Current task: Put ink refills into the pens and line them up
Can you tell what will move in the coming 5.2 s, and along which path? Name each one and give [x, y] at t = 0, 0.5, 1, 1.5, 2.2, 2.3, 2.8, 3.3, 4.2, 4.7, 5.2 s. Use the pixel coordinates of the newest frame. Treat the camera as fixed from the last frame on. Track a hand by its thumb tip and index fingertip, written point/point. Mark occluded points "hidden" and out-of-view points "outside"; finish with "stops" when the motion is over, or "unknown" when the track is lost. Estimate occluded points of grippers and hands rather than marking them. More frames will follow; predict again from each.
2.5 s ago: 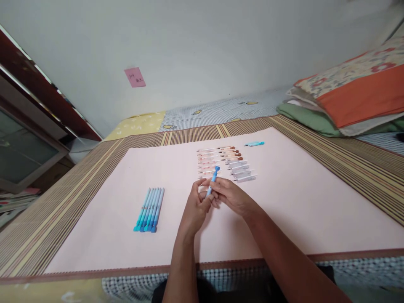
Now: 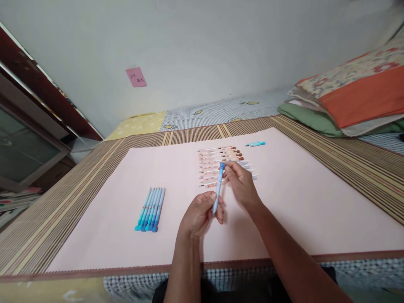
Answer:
blue pen with darker blue top: [218, 189] [219, 187] [219, 186] [183, 201] [160, 211] [162, 207] stops
turquoise pen top half: [259, 144] [259, 144] [259, 144] [259, 144] [259, 144] [259, 144] [259, 144] [257, 143] [268, 158] [268, 163] [279, 183]
pale blue pen lower barrel: [253, 144] [253, 144] [253, 144] [253, 144] [253, 144] [253, 144] [253, 144] [252, 142] [265, 156] [266, 161] [275, 179]
white ink refill: [252, 146] [252, 146] [252, 146] [252, 146] [252, 146] [252, 146] [252, 146] [250, 145] [261, 157] [264, 160] [273, 179]
left hand: [219, 193]/[223, 203] [219, 191]/[224, 201] [220, 192]/[224, 202] [120, 199]/[120, 197] [100, 215]/[100, 214] [100, 215]/[100, 214] [141, 189]/[143, 189] [175, 180]/[177, 182] [179, 182]/[179, 183] [176, 183]/[177, 184] [172, 185]/[174, 184]
right hand: [226, 167]/[220, 166] [227, 164]/[220, 160] [222, 169]/[220, 174] [190, 205]/[179, 200] [170, 216]/[161, 218] [169, 218]/[161, 218] [218, 207]/[210, 207] [264, 145]/[257, 141] [273, 161]/[271, 160] [273, 166]/[270, 165] [286, 186]/[281, 186]

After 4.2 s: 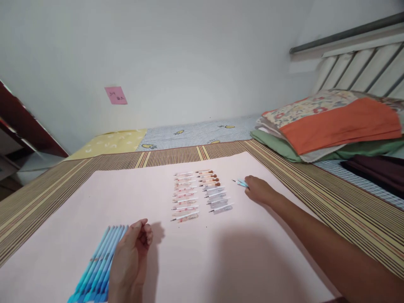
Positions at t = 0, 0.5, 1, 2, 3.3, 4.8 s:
turquoise pen top half: [244, 184] [244, 190] [255, 214] [195, 244] stops
pale blue pen lower barrel: [241, 182] [242, 188] [251, 210] [186, 238] [186, 238] [186, 229]
white ink refill: [238, 183] [240, 187] [248, 211] [187, 251] stops
left hand: [144, 221]/[146, 221] [140, 223]/[142, 222] [136, 225]/[139, 223] [136, 224]/[138, 223] [136, 224]/[137, 223] [178, 226]/[177, 225]
right hand: [249, 187]/[247, 186] [249, 193]/[246, 191] [262, 217]/[258, 217] [207, 221]/[203, 221] [218, 237]/[215, 239] [196, 232]/[194, 233]

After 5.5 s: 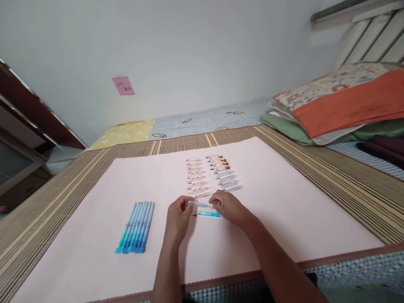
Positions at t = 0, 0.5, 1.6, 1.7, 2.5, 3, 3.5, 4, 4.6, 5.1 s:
pale blue pen lower barrel: [199, 205] [189, 197] [179, 216] [182, 205] [184, 206] [178, 204] [176, 211] [176, 205] stops
white ink refill: [204, 215] [204, 215] [204, 215] [204, 215] [204, 215] [204, 215] [204, 215] [200, 217] [203, 196] [203, 197]
left hand: [194, 203]/[194, 201] [183, 195]/[182, 198] [184, 195]/[182, 203] [192, 197]/[191, 203] [199, 201]/[195, 208] [189, 198]/[190, 203] [185, 198]/[185, 202] [187, 198]/[187, 201] stops
right hand: [216, 205]/[211, 207] [217, 206]/[215, 210] [203, 201]/[205, 199] [202, 202]/[203, 200] [199, 202]/[196, 201] [201, 199]/[198, 199] [212, 219]/[210, 220] [213, 215]/[210, 217] [211, 195]/[213, 200] [211, 196]/[212, 201]

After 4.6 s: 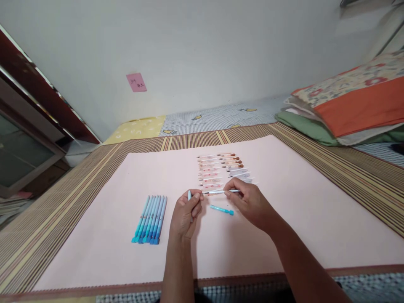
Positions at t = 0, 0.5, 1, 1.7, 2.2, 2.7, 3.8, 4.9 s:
pale blue pen lower barrel: [190, 199] [190, 199] [190, 198] [191, 198] [190, 216] [183, 208] [186, 197] [222, 214]
white ink refill: [221, 192] [220, 193] [221, 193] [220, 195] [209, 201] [205, 197] [203, 204] [231, 197]
left hand: [200, 193]/[200, 194] [201, 193]/[201, 195] [203, 194]/[202, 196] [204, 194]/[203, 195] [191, 187]/[200, 189] [178, 186]/[183, 186] [176, 186]/[177, 190] [228, 211]/[230, 208]
right hand: [227, 192]/[229, 197] [227, 193]/[228, 198] [227, 193]/[228, 198] [226, 194]/[228, 200] [210, 201]/[210, 207] [210, 199]/[213, 207] [214, 203]/[216, 212] [223, 196]/[214, 183]

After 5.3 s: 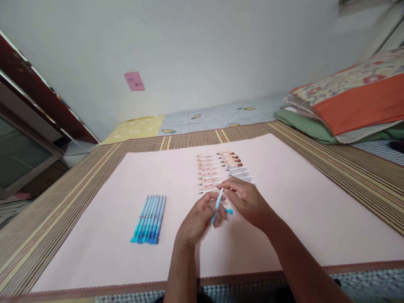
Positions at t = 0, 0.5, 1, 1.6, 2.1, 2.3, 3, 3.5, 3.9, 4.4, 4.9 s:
turquoise pen top half: [228, 210] [228, 210] [228, 210] [228, 210] [228, 210] [218, 207] [214, 196] [212, 196] [210, 194] [213, 195] [220, 186]
pale blue pen lower barrel: [217, 210] [206, 206] [199, 200] [197, 197] [192, 196] [191, 196] [188, 196] [188, 197] [192, 198] [192, 196] [200, 201]
white ink refill: [220, 195] [207, 190] [198, 189] [196, 186] [190, 186] [188, 186] [184, 186] [186, 187] [196, 188] [190, 186] [198, 187]
left hand: [222, 204]/[224, 201] [208, 192]/[213, 200] [208, 192]/[207, 197] [210, 195]/[207, 199] [204, 194]/[202, 196] [203, 194]/[201, 195] [201, 193]/[199, 193] [201, 192]/[200, 192] [204, 193]/[204, 194] [203, 193]/[205, 192] [200, 189]/[210, 188]
right hand: [228, 190]/[217, 191] [230, 189]/[224, 187] [242, 209]/[240, 209] [210, 201]/[212, 202] [215, 202]/[215, 202] [224, 211]/[222, 210] [212, 198]/[212, 200] [209, 197]/[210, 198] [210, 193]/[211, 196] [212, 193]/[215, 196] [220, 184]/[220, 186]

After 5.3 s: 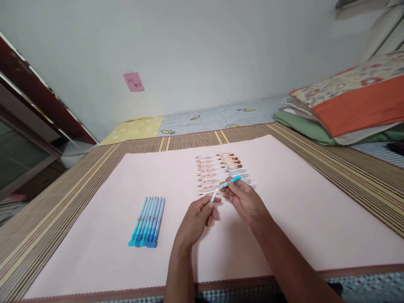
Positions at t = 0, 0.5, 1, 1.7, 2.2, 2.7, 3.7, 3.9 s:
turquoise pen top half: [230, 182] [221, 188] [219, 187] [219, 184] [216, 186] [218, 187] [214, 184] [214, 184]
left hand: [217, 200]/[222, 202] [219, 202]/[223, 207] [215, 197]/[219, 206] [222, 202]/[219, 193] [221, 201]/[208, 180] [222, 201]/[208, 180] [220, 200]/[205, 180] [220, 199]/[205, 179]
right hand: [228, 181]/[227, 182] [219, 188]/[215, 188] [216, 192]/[213, 194] [211, 194]/[214, 195] [212, 194]/[215, 200] [213, 196]/[210, 198] [207, 193]/[217, 200] [206, 195]/[210, 197]

